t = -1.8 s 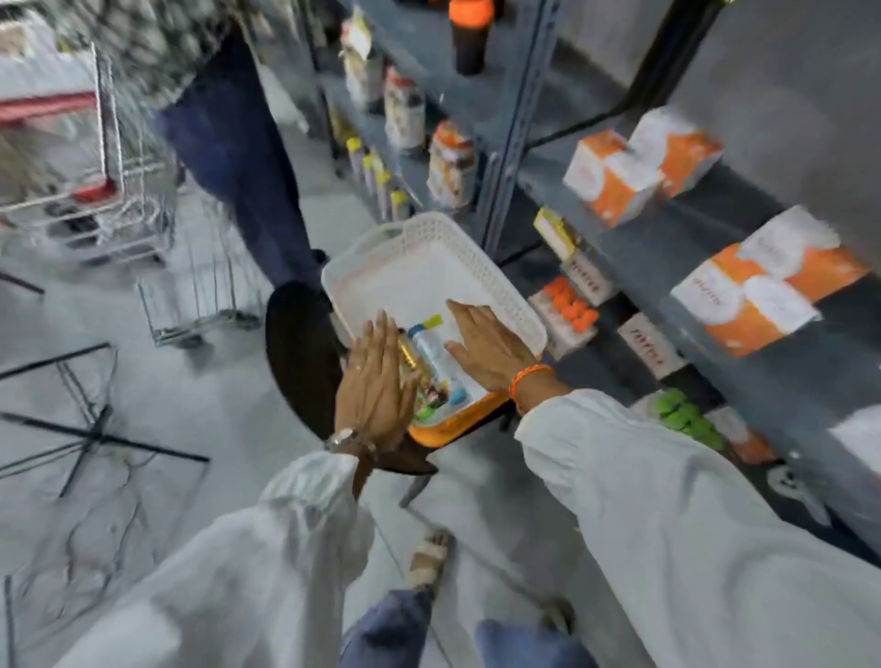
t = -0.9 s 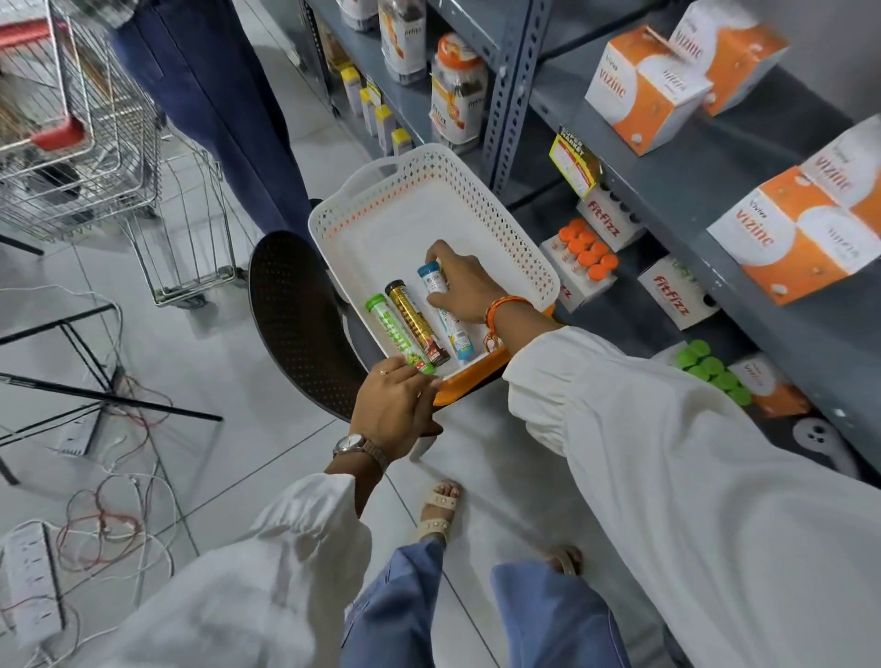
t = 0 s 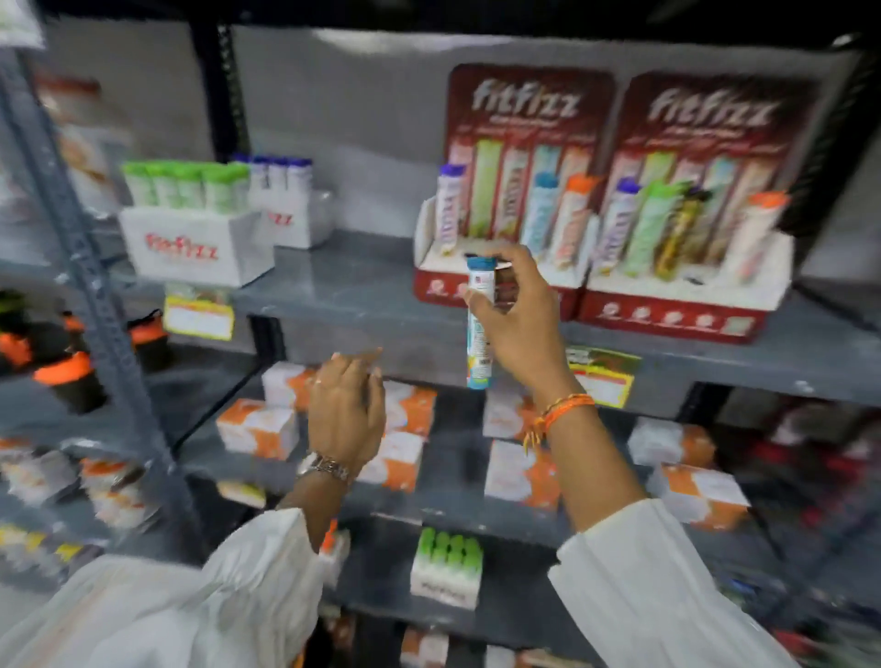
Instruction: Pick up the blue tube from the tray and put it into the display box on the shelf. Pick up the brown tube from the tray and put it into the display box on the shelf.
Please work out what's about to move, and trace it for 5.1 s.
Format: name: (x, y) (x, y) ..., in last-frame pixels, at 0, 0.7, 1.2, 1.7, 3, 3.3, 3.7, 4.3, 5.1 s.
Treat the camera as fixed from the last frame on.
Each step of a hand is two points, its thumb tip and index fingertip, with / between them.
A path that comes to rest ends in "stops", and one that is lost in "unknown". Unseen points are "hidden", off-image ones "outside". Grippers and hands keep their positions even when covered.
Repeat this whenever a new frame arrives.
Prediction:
blue tube: (479, 324) (741, 205) (725, 221) (721, 232) (707, 236) stops
brown tube: outside outside outside outside outside outside outside outside (151, 638)
left hand: (372, 372)/(375, 361) (518, 349)/(506, 321) (518, 348)/(504, 320) (518, 349)/(502, 319) (496, 347)/(493, 320) (334, 398)/(330, 374) outside outside outside
right hand: (474, 297)/(482, 262) (745, 172)/(770, 134) (722, 200)/(743, 166) (718, 194)/(741, 171) (721, 199)/(687, 128) (476, 287)/(435, 232) (212, 561)/(170, 550) outside (131, 628)/(112, 600)

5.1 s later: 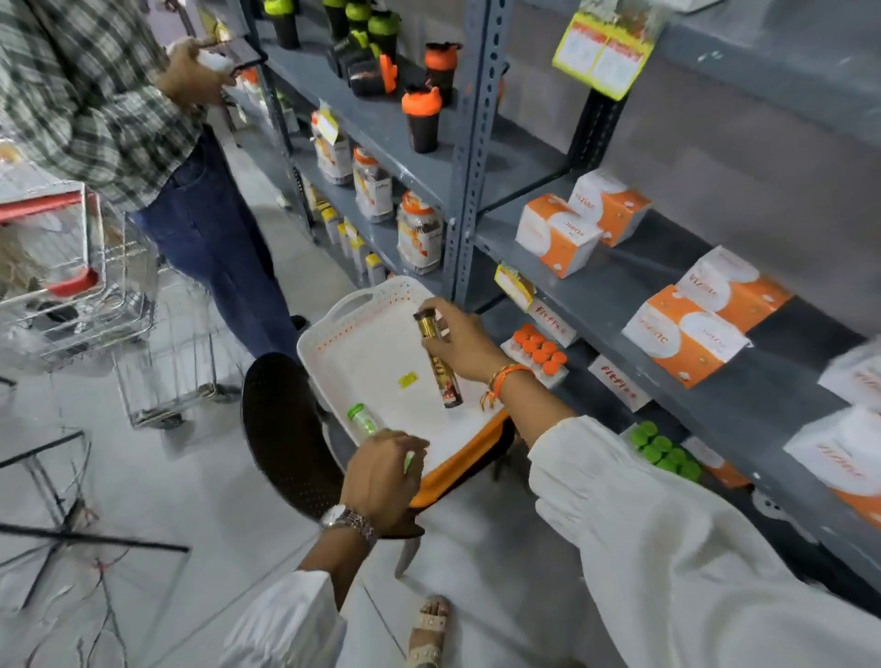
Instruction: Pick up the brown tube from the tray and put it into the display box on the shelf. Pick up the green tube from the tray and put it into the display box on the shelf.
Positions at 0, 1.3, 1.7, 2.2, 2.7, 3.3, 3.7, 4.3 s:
brown tube: (439, 358) outside outside outside outside hidden hidden hidden
green tube: (368, 426) (368, 426) (368, 426) (368, 426) (368, 426) (368, 426) (368, 426) (378, 442)
left hand: (418, 452)/(427, 446) outside outside outside outside (657, 208)/(677, 156) (430, 381)/(427, 363) (414, 535)/(418, 496)

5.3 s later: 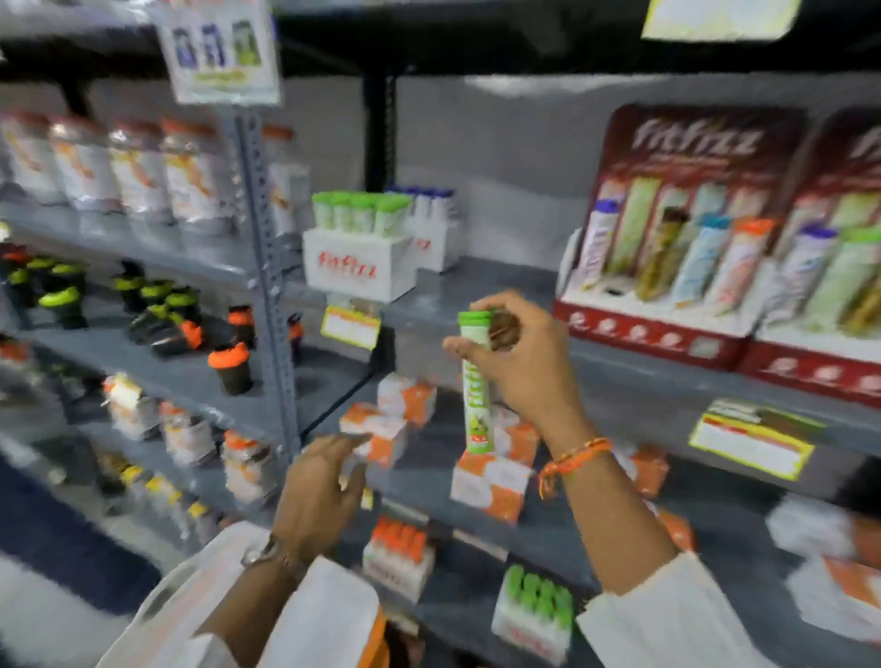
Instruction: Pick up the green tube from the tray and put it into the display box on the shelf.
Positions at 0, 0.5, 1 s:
green tube: (476, 383) (645, 210) (621, 240)
left hand: (359, 464)/(369, 440) (505, 355)/(508, 332) (501, 348)/(508, 331)
right hand: (446, 342)/(470, 319) (628, 183)/(664, 175) (604, 215)/(640, 206)

